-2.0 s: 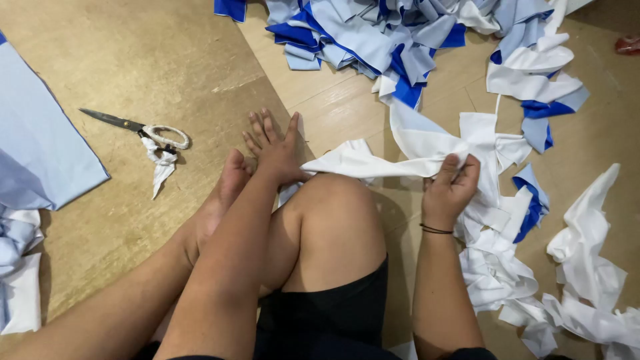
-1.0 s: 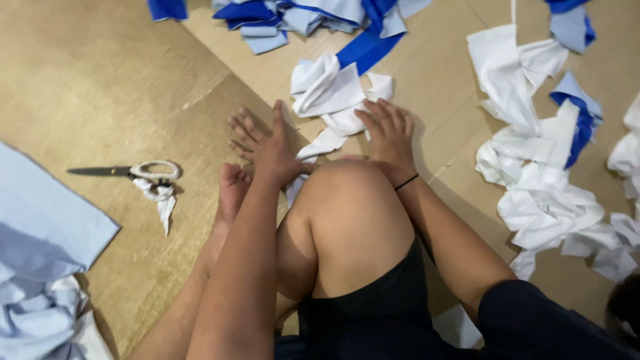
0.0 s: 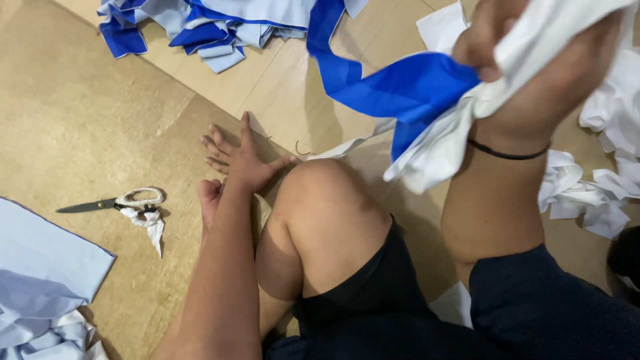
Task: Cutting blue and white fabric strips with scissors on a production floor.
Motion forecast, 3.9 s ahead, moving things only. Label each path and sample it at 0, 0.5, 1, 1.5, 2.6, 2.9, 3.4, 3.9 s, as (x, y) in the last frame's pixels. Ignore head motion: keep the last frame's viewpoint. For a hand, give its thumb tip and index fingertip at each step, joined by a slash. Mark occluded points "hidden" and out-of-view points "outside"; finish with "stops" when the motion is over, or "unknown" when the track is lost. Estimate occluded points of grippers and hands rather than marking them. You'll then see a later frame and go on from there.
long white fabric strip: (495, 85) (387, 69) (527, 81) outside stops
two-tone blue fabric strip: (400, 88) (348, 79) (321, 98) (287, 88) (284, 94) (291, 100) (302, 97) (329, 92)
small white fabric scrap: (345, 148) (345, 148) (345, 148) (394, 161) (314, 87) (499, 55) hidden hidden
crumpled blue fabric scrap: (537, 74) (537, 74) (537, 74) (537, 74) (537, 74) (537, 74) (592, 63) outside
left hand: (297, 161)/(241, 114) (366, 111)/(369, 84) (295, 87)/(308, 91) (284, 102)/(262, 86) (283, 101)/(274, 102) (293, 107)/(276, 105) (308, 109)/(283, 99) (336, 122)/(312, 97)
right hand: outside/(516, 43) (429, 34)/(404, 26) (616, 58)/(593, 48) (342, 171)/(342, 157) (312, 120)/(314, 97) (498, 48)/(508, 43) (534, 75)/(551, 72) (558, 68)/(579, 68)

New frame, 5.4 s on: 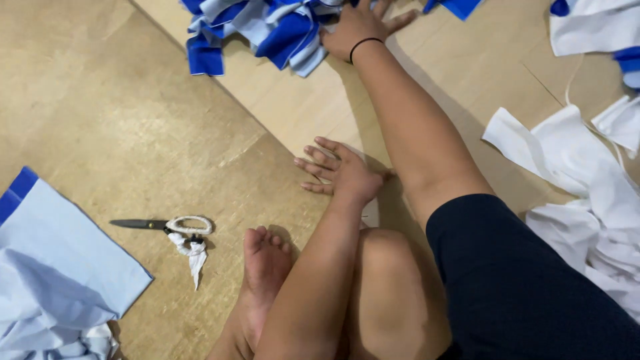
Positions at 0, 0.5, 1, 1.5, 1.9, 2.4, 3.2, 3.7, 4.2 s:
folded blue fabric scrap: (629, 66) (582, 60) (530, 29) outside hidden hidden hidden hidden hidden
wide white fabric offcut: (595, 28) (595, 28) (595, 28) (595, 28) (595, 28) (636, 73) outside outside outside
left hand: (394, 172)/(312, 142) (373, 179)/(294, 156) (376, 175)/(296, 150) (379, 172)/(297, 148) (382, 180)/(302, 154) (381, 184)/(298, 158) (378, 163)/(298, 139) (387, 159)/(302, 129) (376, 148)/(309, 115)
right hand: (319, 35)/(345, 12) (544, 72)/(574, 59) unknown

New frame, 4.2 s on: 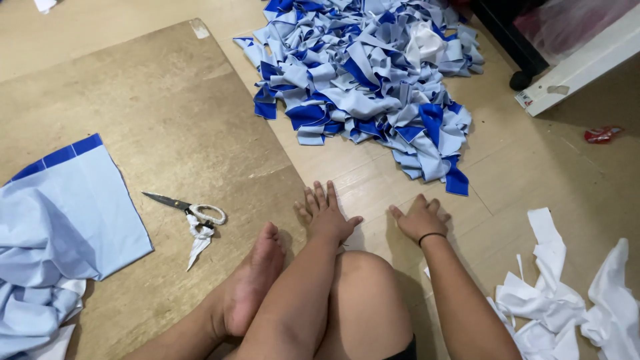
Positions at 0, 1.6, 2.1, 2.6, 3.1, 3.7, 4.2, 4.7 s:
large light blue fabric panel with dark blue band: (65, 220) (65, 220) (65, 220) (65, 220) (59, 235) (56, 249) (48, 294) outside
left hand: (363, 220)/(327, 181) (363, 218)/(334, 182) (270, 202)/(259, 178) (166, 264)/(141, 249) (175, 268)/(139, 254) (79, 242)/(107, 228) (37, 299)/(60, 275) outside
right hand: (390, 209)/(421, 194) (332, 204)/(340, 193) (188, 275)/(187, 241) (202, 272)/(211, 252) (153, 237)/(170, 243) (144, 239)/(150, 230) (156, 294)/(153, 282) outside

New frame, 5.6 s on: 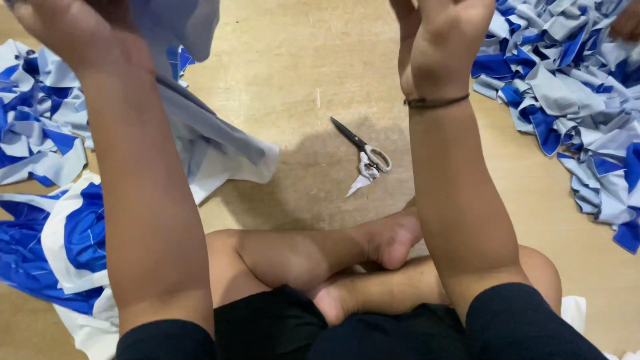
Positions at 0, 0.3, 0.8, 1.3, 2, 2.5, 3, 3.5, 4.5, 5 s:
large light blue fabric panel with dark blue band: (257, 101) (258, 77) (261, 128) (262, 132) (287, 150) (312, 153) (251, 142) (287, 122) (278, 128) (280, 127)

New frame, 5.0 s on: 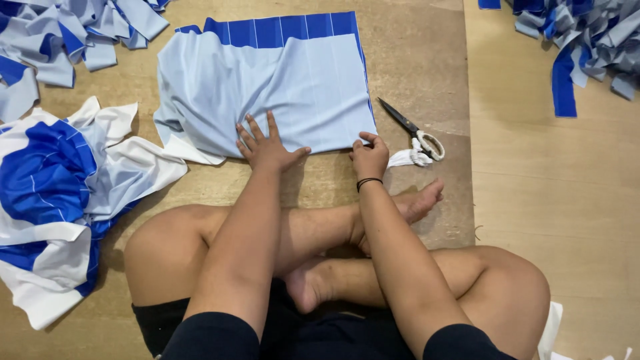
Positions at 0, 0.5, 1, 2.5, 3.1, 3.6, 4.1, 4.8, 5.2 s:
scissors with white wrapped handle: (416, 132) (416, 132) (416, 132) (416, 132) (416, 132) (407, 132) (408, 134) (417, 160) (374, 197)
large light blue fabric panel with dark blue band: (262, 88) (264, 90) (264, 94) (252, 96) (256, 103) stops
left hand: (310, 151)/(268, 110) (310, 155)/(271, 107) (307, 150)/(263, 102) (296, 91)/(263, 60) (332, 127)/(324, 111) (324, 151)/(319, 130) (326, 158)/(322, 131) (325, 155)/(328, 131) (325, 156)/(328, 135)
right hand: (357, 140)/(361, 134) (363, 140)/(364, 137) (364, 141)/(369, 142) (301, 157)/(327, 127) (302, 161)/(331, 128) (406, 163)/(413, 146) (411, 157)/(415, 152) (403, 171)/(412, 181) (376, 208)/(382, 213)

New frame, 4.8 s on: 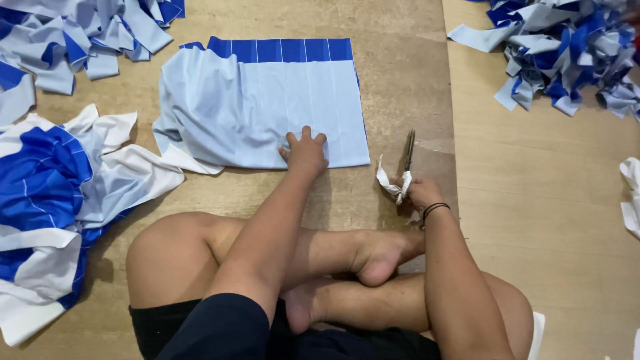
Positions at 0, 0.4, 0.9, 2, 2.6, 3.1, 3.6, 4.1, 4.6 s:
scissors with white wrapped handle: (407, 172) (372, 204) (358, 207) (355, 200) (354, 197) (349, 181) (348, 166) (346, 148) (343, 135)
left hand: (322, 163)/(325, 141) (321, 164)/(325, 145) (322, 167)/(323, 145) (327, 171)/(324, 146) (337, 171)/(324, 144) (336, 173)/(324, 147) (337, 179)/(326, 150) (337, 169)/(326, 148) (336, 170)/(322, 142)
right hand: (393, 182)/(401, 192) (372, 215)/(376, 220) (348, 229)/(370, 231) (344, 209)/(363, 228) (339, 210)/(358, 226) (335, 196)/(357, 216) (334, 180)/(353, 197) (332, 159)/(346, 179) (326, 144)/(342, 162)

